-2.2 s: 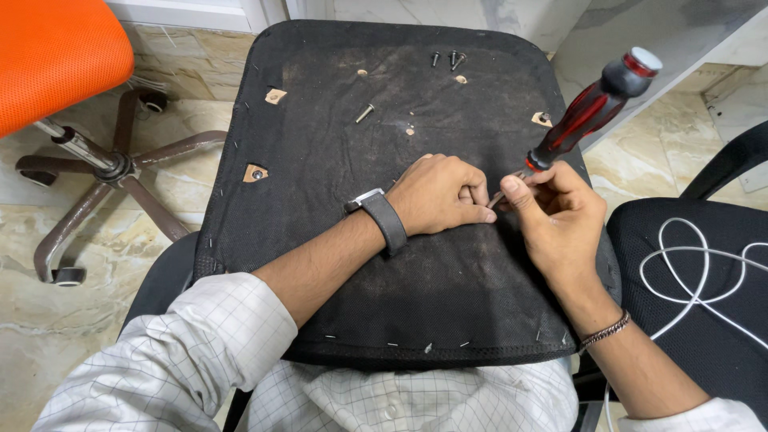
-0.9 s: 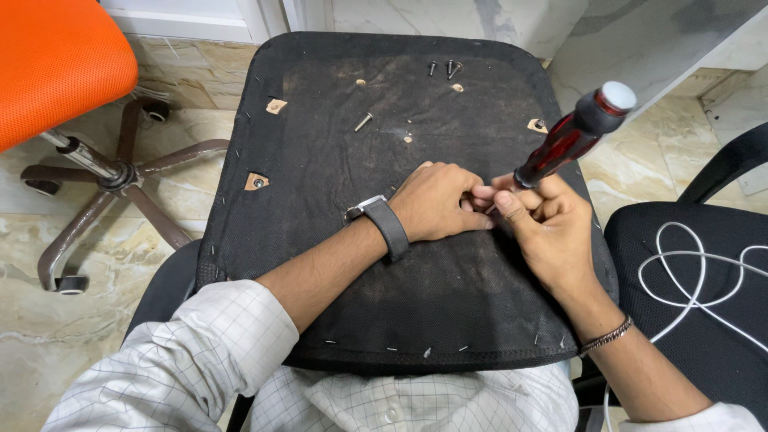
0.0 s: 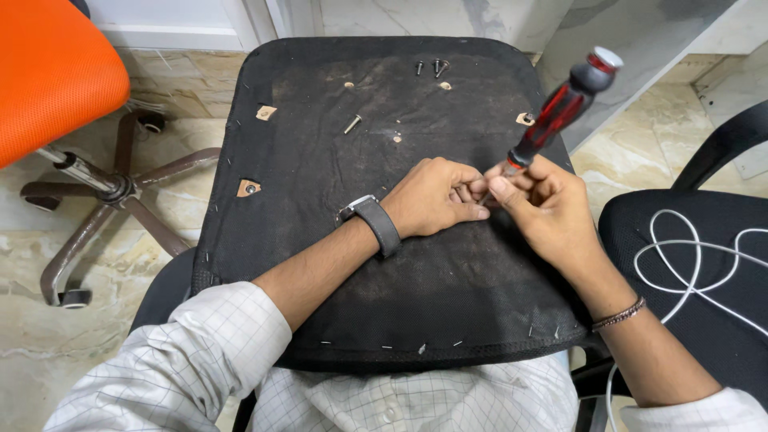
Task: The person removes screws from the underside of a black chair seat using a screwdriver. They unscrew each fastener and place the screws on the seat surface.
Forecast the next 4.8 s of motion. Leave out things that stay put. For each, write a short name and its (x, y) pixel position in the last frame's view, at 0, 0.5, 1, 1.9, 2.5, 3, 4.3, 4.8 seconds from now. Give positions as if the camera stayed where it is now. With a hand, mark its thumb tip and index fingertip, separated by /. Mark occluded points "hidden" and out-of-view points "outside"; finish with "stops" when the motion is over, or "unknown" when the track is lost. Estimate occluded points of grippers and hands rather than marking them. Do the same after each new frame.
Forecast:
red and black screwdriver: (550, 125) (549, 124) (537, 136) (509, 131) (524, 121) (508, 145) (548, 162) (520, 170)
left hand: (485, 214)/(480, 204) (486, 196)/(498, 187) (492, 204)/(497, 210) (481, 215)/(486, 216) (479, 215)/(479, 203) (480, 221)/(472, 210) (483, 222)/(472, 207) (484, 226)/(469, 209)
right hand: (495, 183)/(492, 174) (521, 127)/(532, 111) (512, 156)/(510, 134) (481, 122)/(496, 133) (512, 88)/(523, 85) (484, 137)/(497, 141) (525, 105)/(535, 150) (467, 137)/(505, 167)

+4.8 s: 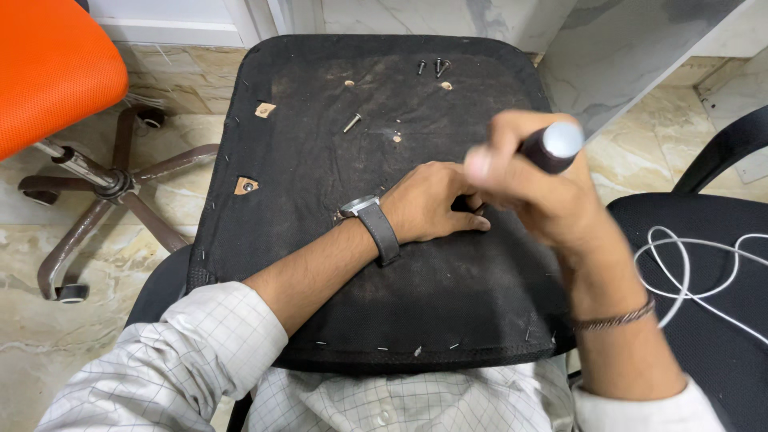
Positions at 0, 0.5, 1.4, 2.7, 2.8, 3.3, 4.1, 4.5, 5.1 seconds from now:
red and black screwdriver: (524, 170) (529, 169) (544, 171) (521, 144) (543, 146) (557, 149) (543, 135) (546, 131) (537, 132)
left hand: (486, 226)/(472, 209) (487, 230)/(468, 211) (485, 231)/(474, 213) (480, 221)/(470, 210) (481, 221)/(470, 211) (481, 218)/(466, 207) (478, 225)/(458, 211) (479, 224)/(465, 207) (472, 217)/(476, 183)
right hand: (473, 136)/(509, 167) (484, 139)/(507, 170) (509, 144)/(531, 179) (503, 183)/(497, 163) (511, 176)/(495, 164) (479, 196)/(495, 194) (489, 190)/(493, 186) (493, 189)/(484, 183) (485, 195)/(478, 189)

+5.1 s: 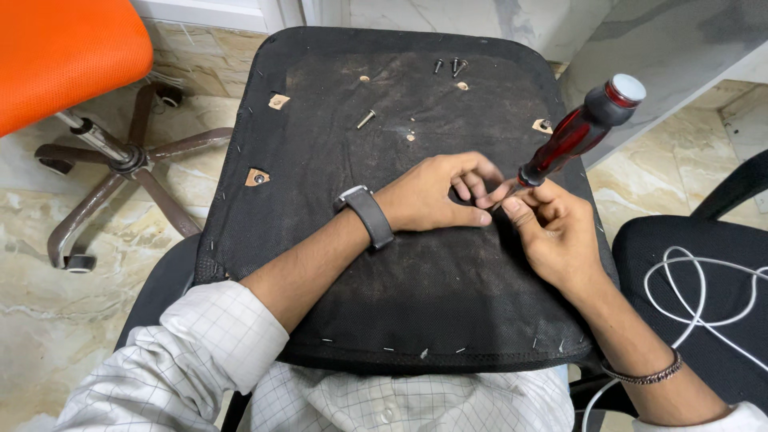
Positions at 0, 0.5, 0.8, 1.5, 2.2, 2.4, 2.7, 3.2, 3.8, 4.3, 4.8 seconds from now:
red and black screwdriver: (564, 143) (568, 131) (566, 127) (586, 143) (584, 142) (583, 151) (587, 160) (567, 160) (555, 151) (622, 161) (641, 162)
left hand: (489, 224)/(496, 189) (497, 216)/(475, 206) (492, 218)/(476, 208) (494, 222)/(477, 216) (495, 220)/(480, 216) (494, 224)/(480, 219) (506, 215)/(505, 216) (500, 218)/(493, 211) (494, 222)/(491, 199) (497, 215)/(483, 200) (491, 223)/(481, 207)
right hand: (504, 202)/(496, 195) (498, 194)/(500, 186) (500, 189)/(512, 188) (515, 186)/(532, 177) (576, 136)/(605, 108) (604, 127)/(617, 117) (559, 144)/(593, 167) (547, 138)/(570, 142) (502, 149)/(519, 153) (586, 145)/(566, 163) (602, 144)/(586, 156)

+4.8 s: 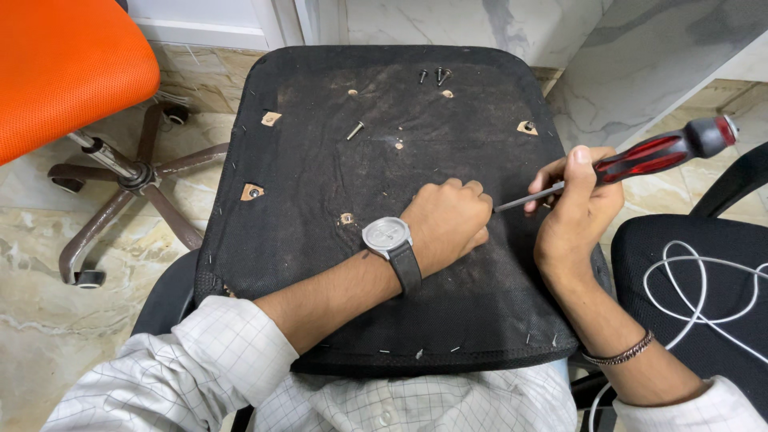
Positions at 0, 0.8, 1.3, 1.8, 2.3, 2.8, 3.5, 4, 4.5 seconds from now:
red and black screwdriver: (622, 166) (609, 168) (611, 169) (624, 156) (664, 161) (613, 209) (638, 265) (557, 289) (513, 286)
black chair seat: (396, 199) (396, 199) (396, 199) (396, 199) (396, 199) (422, 207) (431, 209) (405, 181) (383, 170)
left hand: (483, 230)/(473, 215) (488, 231)/(469, 214) (474, 187)/(456, 189) (390, 172)/(365, 171) (400, 224)/(381, 217) (255, 200)/(239, 204) (269, 163)/(259, 138) (271, 80)/(257, 72) (332, 95)/(297, 48)
right hand: (583, 150)/(569, 162) (575, 152)/(562, 167) (573, 155)/(562, 165) (581, 149)/(583, 162) (621, 161)/(634, 164) (584, 211)/(593, 213) (606, 252)/(636, 268) (529, 293)/(557, 295) (476, 292)/(496, 294)

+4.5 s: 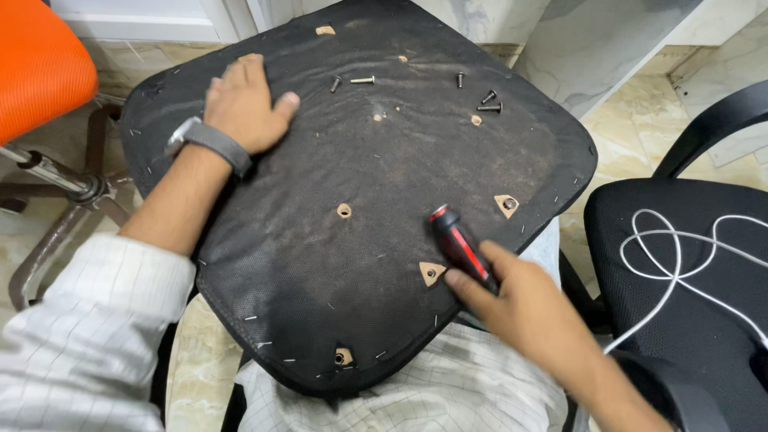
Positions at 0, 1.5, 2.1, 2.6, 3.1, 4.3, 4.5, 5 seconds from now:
red and black screwdriver: (482, 271) (618, 222) (625, 239) (591, 208) (598, 205) (499, 216) (498, 217) (516, 204)
black chair seat: (348, 168) (375, 194) (379, 194) (363, 198) stops
round-headed metal screw: (509, 204) (509, 204) (484, 294) (482, 297) (479, 299) hidden hidden (473, 292)
left hand: (292, 97)/(252, 53) (457, 322)/(461, 271) (484, 312)/(484, 298) (501, 311)/(474, 295) (475, 308)/(473, 298) (489, 302)/(469, 284) (497, 310)/(464, 290) (479, 307)/(467, 284)
right hand: (446, 281)/(468, 281) (584, 225)/(599, 234) (595, 247)/(637, 247) (554, 203)/(564, 210) (560, 208)/(567, 218) (472, 225)/(500, 237) (476, 228)/(498, 237) (489, 217)/(501, 220)

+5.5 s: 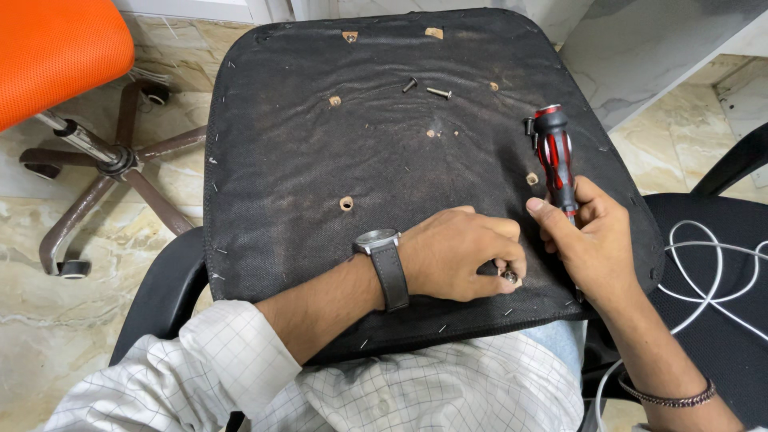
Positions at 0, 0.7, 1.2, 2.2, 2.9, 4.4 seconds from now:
red and black screwdriver: (562, 192) (599, 181) (596, 180) (562, 192) (524, 217) (522, 218)
left hand: (513, 293)/(510, 281) (521, 297)/(513, 270) (531, 317)/(492, 280) (519, 296)/(514, 275) (530, 303)/(498, 272) (506, 295)/(498, 268)
right hand: (534, 204)/(542, 206) (570, 185)/(574, 193) (569, 187)/(568, 190) (534, 203)/(543, 204) (505, 227)/(532, 221) (510, 231)/(529, 217)

